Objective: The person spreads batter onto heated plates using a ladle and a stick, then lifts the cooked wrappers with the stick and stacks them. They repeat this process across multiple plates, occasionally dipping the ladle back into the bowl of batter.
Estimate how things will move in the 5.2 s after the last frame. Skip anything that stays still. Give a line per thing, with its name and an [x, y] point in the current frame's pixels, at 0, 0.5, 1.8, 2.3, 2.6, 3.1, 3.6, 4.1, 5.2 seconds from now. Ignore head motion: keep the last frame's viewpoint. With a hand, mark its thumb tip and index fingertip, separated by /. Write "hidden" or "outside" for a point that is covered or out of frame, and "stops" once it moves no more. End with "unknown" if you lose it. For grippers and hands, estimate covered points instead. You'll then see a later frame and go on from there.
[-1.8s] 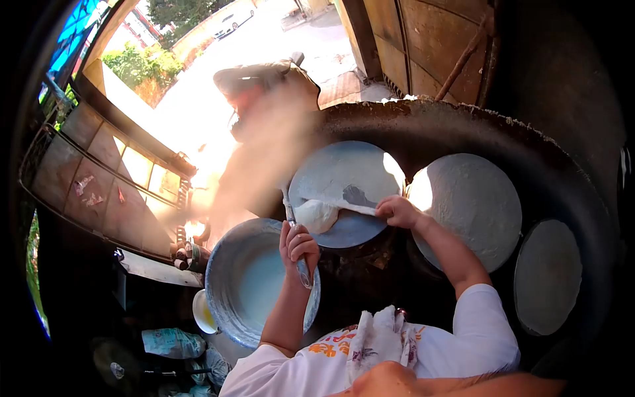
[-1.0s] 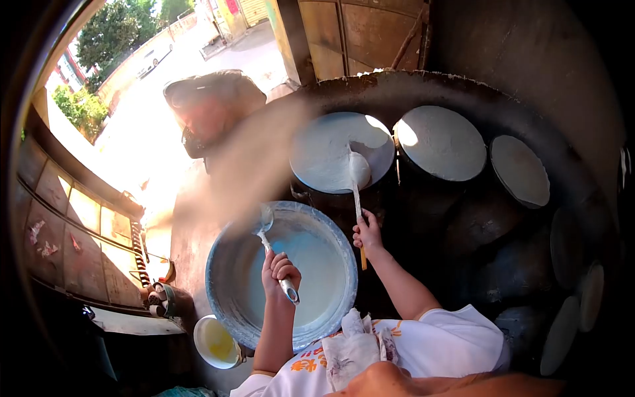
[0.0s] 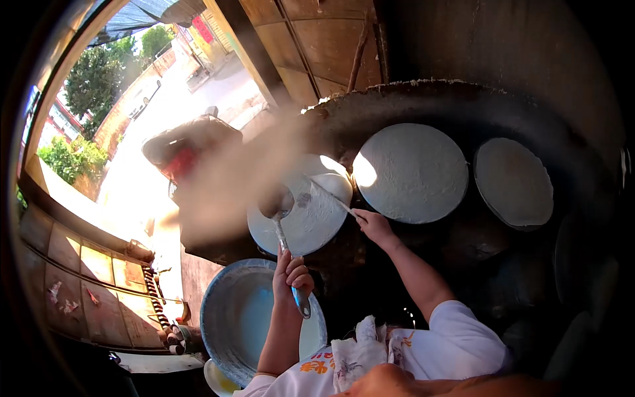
metal ladle: [283, 243] [277, 208] [219, 242] [491, 225] [609, 265] [596, 279] [592, 246] [586, 231] [607, 251]
long flat spreading stick: [337, 201] [347, 192] [314, 213] [424, 262] [577, 317] [583, 301] [593, 284] [592, 269] [589, 260]
left hand: [281, 253]/[283, 267] [275, 206]/[274, 218] [216, 240]/[215, 257] [456, 265]/[460, 271] [602, 266]/[596, 272] [595, 284]/[597, 277] [585, 255]/[591, 245] [582, 238]/[586, 231] [601, 260]/[604, 262]
right hand: [359, 221]/[356, 211] [367, 214]/[363, 206] [350, 233]/[344, 224] [444, 302]/[446, 289] [555, 332]/[560, 330] [564, 312]/[571, 310] [575, 308]/[581, 302] [576, 296]/[580, 290] [587, 289]/[588, 282]

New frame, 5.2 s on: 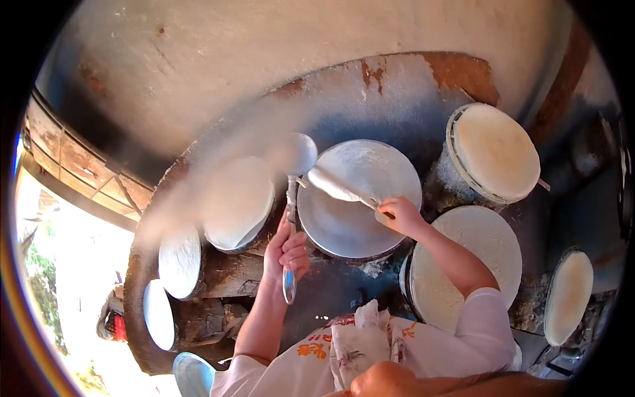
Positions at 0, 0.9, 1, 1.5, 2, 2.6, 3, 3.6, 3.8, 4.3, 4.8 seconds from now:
metal ladle: [292, 203] [286, 222] [285, 227] [241, 237] [208, 245] [236, 242] [288, 230] [344, 224] [332, 211] [340, 203] [297, 223]
long flat spreading stick: [352, 193] [359, 199] [359, 213] [360, 252] [309, 260] [354, 265] [373, 262] [380, 227] [385, 257] [387, 263] [364, 249]
left hand: [286, 224]/[289, 223] [282, 233]/[276, 251] [282, 233]/[275, 250] [235, 235]/[227, 256] [192, 256]/[186, 262] [217, 258]/[210, 272] [272, 248]/[283, 235] [344, 228]/[334, 234] [324, 218]/[304, 229] [334, 211]/[326, 217] [277, 229]/[261, 241]
right hand: [389, 216]/[382, 208] [401, 218]/[393, 212] [411, 223]/[402, 217] [371, 285]/[370, 273] [299, 277]/[307, 272] [349, 287]/[355, 278] [375, 287]/[378, 279] [386, 265]/[390, 260] [380, 289]/[388, 279] [372, 293]/[374, 287] [357, 282]/[365, 274]

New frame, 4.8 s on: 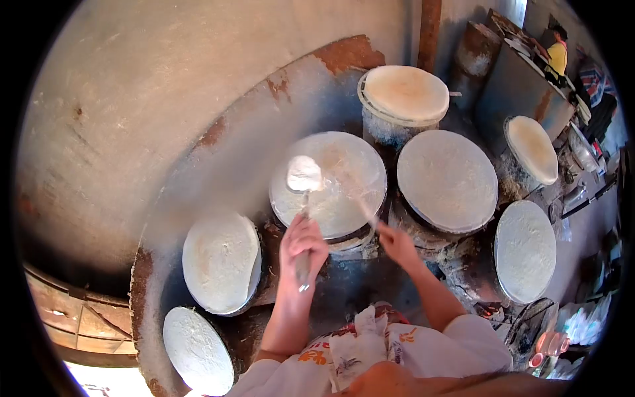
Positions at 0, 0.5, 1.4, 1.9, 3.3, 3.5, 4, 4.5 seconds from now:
metal ladle: [305, 210] [289, 212] outside outside hidden hidden hidden hidden
long flat spreading stick: [365, 208] [366, 171] [220, 329] [208, 293] [254, 174] [360, 193] [526, 226] [509, 258]
thin round wrapper: [220, 262] [220, 262] [220, 262] [220, 262] [252, 248] [360, 200] [460, 181] [463, 178]
left hand: [298, 213]/[292, 231] [291, 212]/[292, 232] outside outside [270, 298]/[269, 296] [351, 258]/[357, 253] [452, 218]/[458, 212] [455, 219]/[460, 216]
right hand: [380, 238]/[380, 228] [399, 204]/[393, 186] [270, 333]/[267, 329] [240, 273]/[237, 272] [293, 226]/[297, 217] [427, 198]/[429, 190] [534, 262]/[537, 255] [523, 295]/[528, 285]

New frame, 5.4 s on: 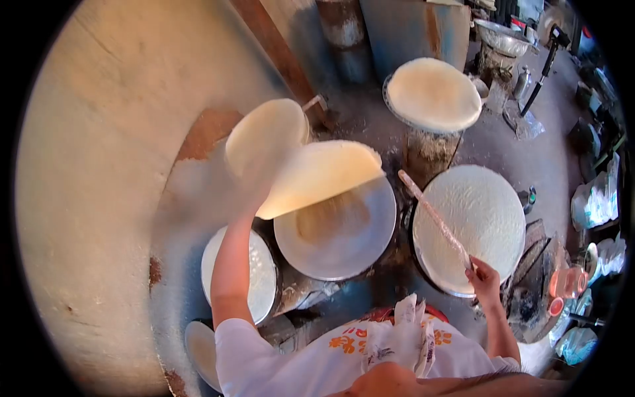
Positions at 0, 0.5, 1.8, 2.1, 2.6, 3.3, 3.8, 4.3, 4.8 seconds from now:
long flat spreading stick: [437, 219] [424, 202] [390, 185] [445, 181] [436, 208] outside outside outside outside
thin round wrapper: [317, 177] [288, 147] [267, 145] [265, 139] stops
left hand: [274, 167]/[269, 169] [241, 136]/[238, 139] [230, 166]/[230, 166] [324, 208]/[329, 195] [573, 352]/[592, 320] outside outside outside outside
right hand: [467, 274]/[470, 263] [451, 254]/[455, 244] [407, 240]/[415, 230] [463, 240]/[466, 228] [485, 269]/[481, 257] outside outside outside outside

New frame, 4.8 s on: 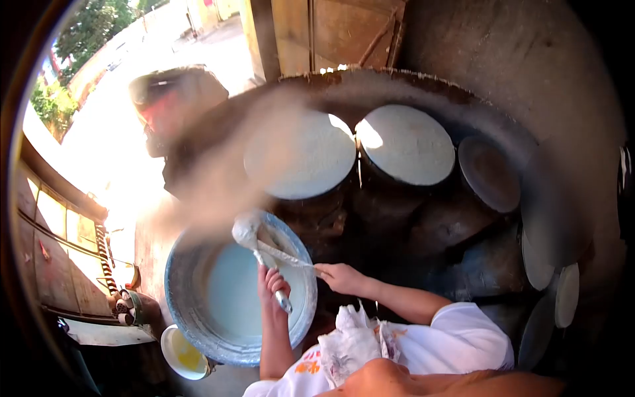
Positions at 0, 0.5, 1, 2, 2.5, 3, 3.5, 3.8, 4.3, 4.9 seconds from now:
metal ladle: [262, 262] [150, 258] [434, 263] [544, 358] [552, 337] [560, 312] [558, 306] [551, 310] [565, 317] [543, 339]
long flat spreading stick: [290, 259] [246, 219] [439, 285] [525, 374] [543, 362] [543, 356] [551, 346] [548, 347] [548, 352] [553, 331]
left hand: [262, 265]/[264, 280] [153, 258]/[163, 291] [417, 267]/[418, 281] [544, 361]/[544, 358] [546, 330]/[552, 332] [554, 308]/[559, 309] [549, 307]/[555, 305] [544, 317]/[551, 311] [557, 328]/[563, 318] [532, 347]/[538, 336]
right hand: [320, 275]/[313, 267] [306, 267]/[285, 256] [441, 330]/[434, 318] [510, 370]/[514, 374] [526, 360]/[530, 361] [528, 357]/[532, 356] [534, 356]/[539, 353] [535, 363]/[540, 358] [537, 371]/[541, 366] [542, 356]/[545, 352]

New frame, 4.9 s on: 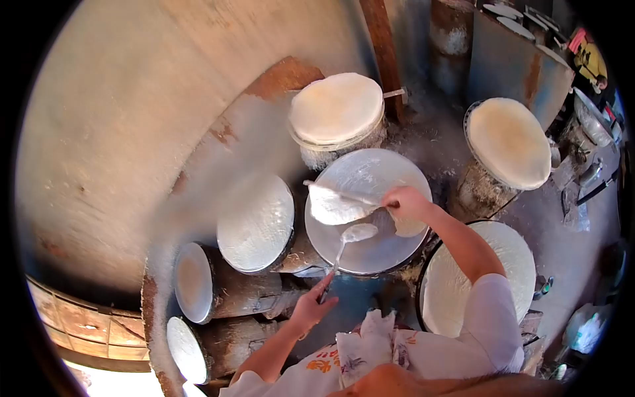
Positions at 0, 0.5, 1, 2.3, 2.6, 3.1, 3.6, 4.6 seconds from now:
metal ladle: [337, 260] [286, 263] [294, 266] [255, 280] [302, 280] [343, 251] [327, 253] [161, 304]
long flat spreading stick: [349, 197] [379, 219] [371, 251] [384, 243] [394, 267] [399, 241] [391, 275] [250, 308]
left hand: [334, 303]/[328, 278] [301, 304]/[290, 281] [294, 289]/[290, 264] [261, 299]/[257, 270] [309, 292]/[306, 262] [340, 257]/[345, 242] [335, 253]/[330, 257] [159, 300]/[160, 310]
right hand: [398, 206]/[391, 200] [428, 227]/[418, 220] [417, 288]/[407, 281] [378, 281]/[383, 271] [397, 302]/[400, 291] [407, 280]/[411, 272] [391, 308]/[391, 302] [256, 323]/[256, 311]

